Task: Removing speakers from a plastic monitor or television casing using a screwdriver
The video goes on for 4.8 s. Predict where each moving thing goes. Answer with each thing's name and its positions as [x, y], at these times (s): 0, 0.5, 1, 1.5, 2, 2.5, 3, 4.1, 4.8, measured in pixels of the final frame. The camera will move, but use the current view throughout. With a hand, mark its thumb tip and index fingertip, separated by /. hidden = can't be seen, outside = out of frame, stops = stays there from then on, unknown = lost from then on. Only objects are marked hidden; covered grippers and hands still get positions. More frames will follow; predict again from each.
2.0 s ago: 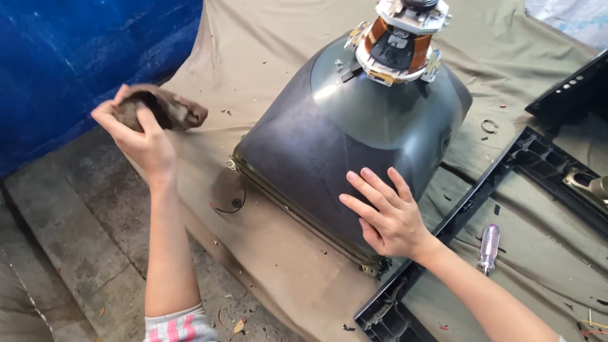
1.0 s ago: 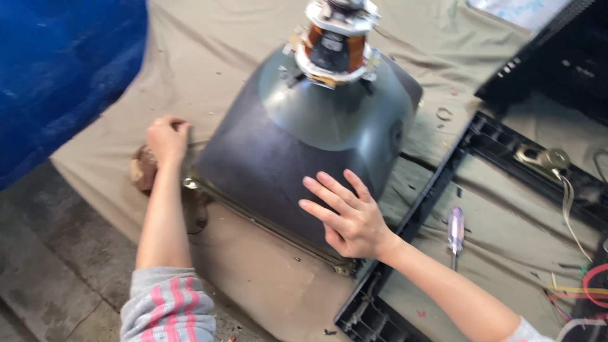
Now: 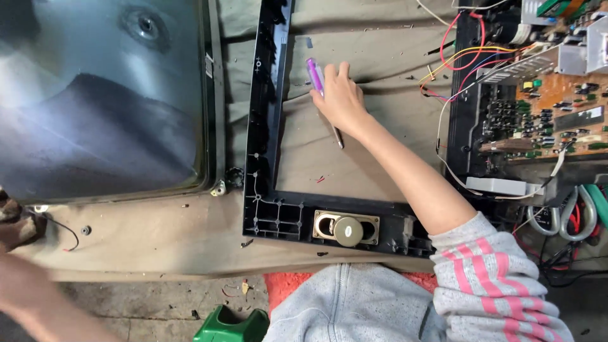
purple-handled screwdriver: [322, 95] [340, 152] [450, 238] [458, 251] [438, 242] [391, 261] [358, 269] [369, 267] [339, 231]
left hand: [15, 224]/[33, 229] [291, 255]/[283, 222] [265, 249]/[273, 241] [292, 246]/[288, 232] [294, 242]/[293, 231] [277, 245]/[277, 235] [286, 247]/[284, 237] [294, 242]/[291, 241] [282, 244]/[280, 237]
right hand: [317, 89]/[331, 77] [321, 173]/[315, 155] [432, 231]/[413, 211] [437, 236]/[429, 239] [420, 225]/[410, 234] [383, 268]/[359, 244] [338, 280]/[334, 257] [350, 273]/[345, 249] [316, 251]/[307, 231]

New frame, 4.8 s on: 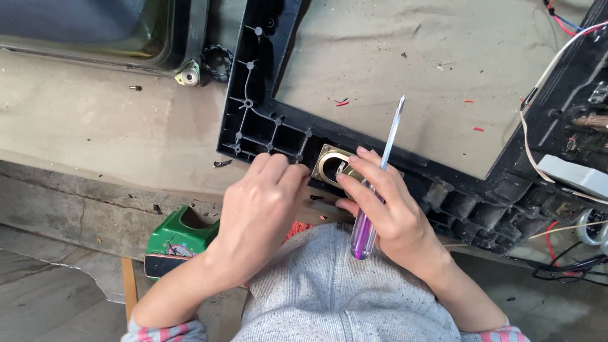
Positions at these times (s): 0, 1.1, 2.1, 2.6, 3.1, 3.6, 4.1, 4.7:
purple-handled screwdriver: [378, 185] [376, 183] [388, 250] [386, 256] [383, 252] [374, 221] [329, 179] [323, 189]
left hand: [302, 186]/[303, 177] [311, 180]/[309, 175] [266, 178]/[283, 164] [271, 178]/[285, 165] [262, 178]/[279, 177] [308, 199]/[314, 180] [305, 187]/[307, 173] [302, 184]/[302, 167]
right hand: [343, 204]/[342, 178] [345, 195]/[347, 171] [365, 236]/[362, 222] [363, 239]/[360, 226] [358, 234]/[360, 221] [334, 188]/[350, 200] [298, 190]/[312, 176] [323, 221]/[309, 185]

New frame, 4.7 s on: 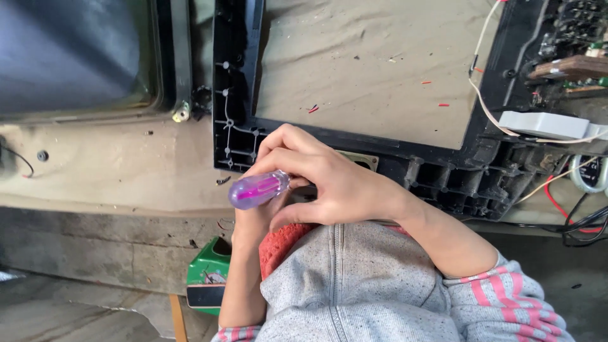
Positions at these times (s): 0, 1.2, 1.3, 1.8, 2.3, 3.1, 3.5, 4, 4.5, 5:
purple-handled screwdriver: [269, 186] [285, 185] [290, 178] [292, 184] [301, 181] [296, 184] [290, 185] [289, 188] [290, 184] [284, 189]
right hand: [279, 213]/[251, 184] [273, 211]/[256, 173] [278, 207]/[264, 152] [280, 207]/[262, 161] [288, 204]/[276, 170] [293, 211]/[275, 172] [297, 214]/[275, 168] [291, 214]/[274, 171] [294, 193]/[279, 168] [303, 189]/[275, 173]

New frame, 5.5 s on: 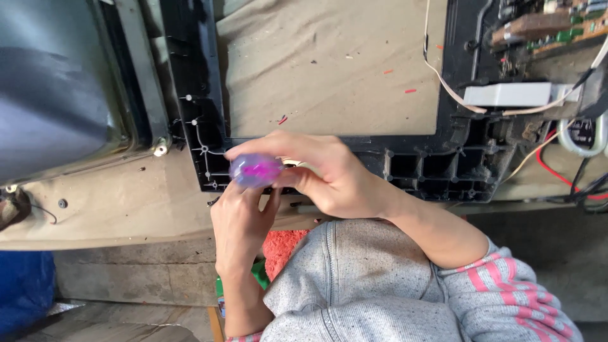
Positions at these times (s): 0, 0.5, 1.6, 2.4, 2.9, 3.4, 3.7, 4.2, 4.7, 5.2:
purple-handled screwdriver: [260, 171] [279, 167] [284, 172] [352, 159] [351, 174] [374, 199] [369, 221] [367, 241] [318, 217] [277, 178]
small dark screw: hidden hidden hidden [235, 229] [252, 249] [264, 245] [263, 247] [257, 251] [259, 237] [229, 207]
left hand: [274, 191]/[270, 182] [272, 191]/[271, 188] [120, 208]/[102, 194] [233, 233]/[234, 208] [258, 254]/[252, 240] [265, 251]/[266, 235] [266, 253]/[266, 229] [264, 259]/[245, 221] [268, 243]/[238, 212] [231, 220]/[190, 183]
right hand: [272, 180]/[242, 155] [281, 182]/[257, 150] [292, 184]/[278, 142] [366, 166]/[382, 84] [371, 188]/[391, 106] [379, 197]/[400, 142] [394, 223]/[383, 169] [380, 270]/[406, 199] [305, 236]/[333, 169] [265, 190]/[283, 152]

